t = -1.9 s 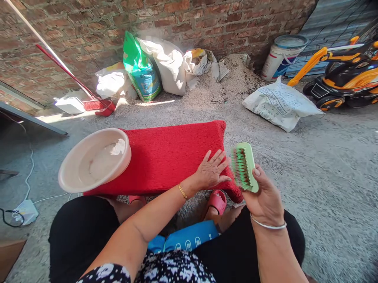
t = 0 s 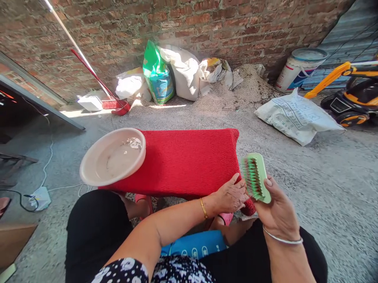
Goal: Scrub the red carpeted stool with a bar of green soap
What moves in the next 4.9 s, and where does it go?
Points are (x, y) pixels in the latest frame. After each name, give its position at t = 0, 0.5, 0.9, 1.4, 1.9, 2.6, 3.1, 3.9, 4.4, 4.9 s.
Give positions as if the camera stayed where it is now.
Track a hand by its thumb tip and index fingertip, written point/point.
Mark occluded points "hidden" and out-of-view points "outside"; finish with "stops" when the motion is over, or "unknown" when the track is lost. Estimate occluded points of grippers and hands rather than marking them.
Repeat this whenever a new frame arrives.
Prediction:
green scrub brush: (255, 178) (232, 179) (209, 173) (207, 173) (209, 171) (214, 174) (203, 190) (161, 181) (155, 185) (108, 160)
right hand: (262, 180)/(261, 176) (233, 178)/(234, 176) (205, 178)/(214, 176) (205, 175)/(212, 173) (206, 172)/(213, 172) (211, 178)/(218, 175) (210, 188)/(198, 187) (213, 191)/(213, 185) (183, 195)/(187, 181) (194, 191)/(200, 177)

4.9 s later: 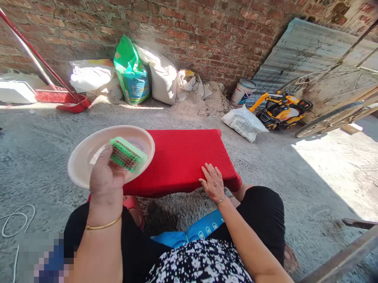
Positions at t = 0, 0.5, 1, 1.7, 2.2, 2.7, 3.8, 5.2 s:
green scrub brush: (127, 156) (112, 157) (115, 147) (114, 147) (116, 149) (116, 151) (105, 154) (108, 156)
left hand: (112, 146)/(112, 143) (95, 151)/(97, 148) (103, 140)/(103, 135) (101, 142)/(97, 135) (105, 142)/(101, 135) (106, 144)/(100, 137) (92, 145)/(91, 141) (95, 148)/(95, 141)
right hand: (203, 178)/(204, 167) (203, 174)/(205, 163) (220, 161)/(223, 156) (202, 155)/(204, 149) (224, 149)/(228, 147) (177, 154)/(177, 147) (205, 139)/(209, 137) (149, 143)/(148, 137)

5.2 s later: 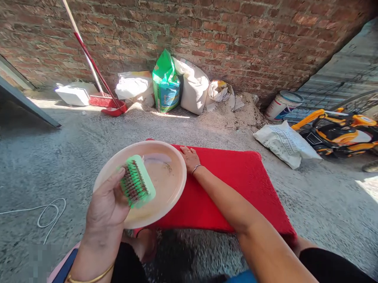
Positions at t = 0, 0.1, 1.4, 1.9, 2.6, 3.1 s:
green scrub brush: (137, 182) (136, 182) (237, 234) (238, 211) (253, 213) (279, 219)
left hand: (126, 171)/(126, 162) (125, 170)/(126, 161) (228, 228)/(220, 219) (193, 219)/(193, 215) (193, 219)/(191, 215) (202, 207)/(200, 197)
right hand: (177, 160)/(176, 151) (180, 157)/(181, 150) (256, 222)/(223, 220) (231, 220)/(233, 202) (247, 223)/(250, 208) (268, 224)/(274, 213)

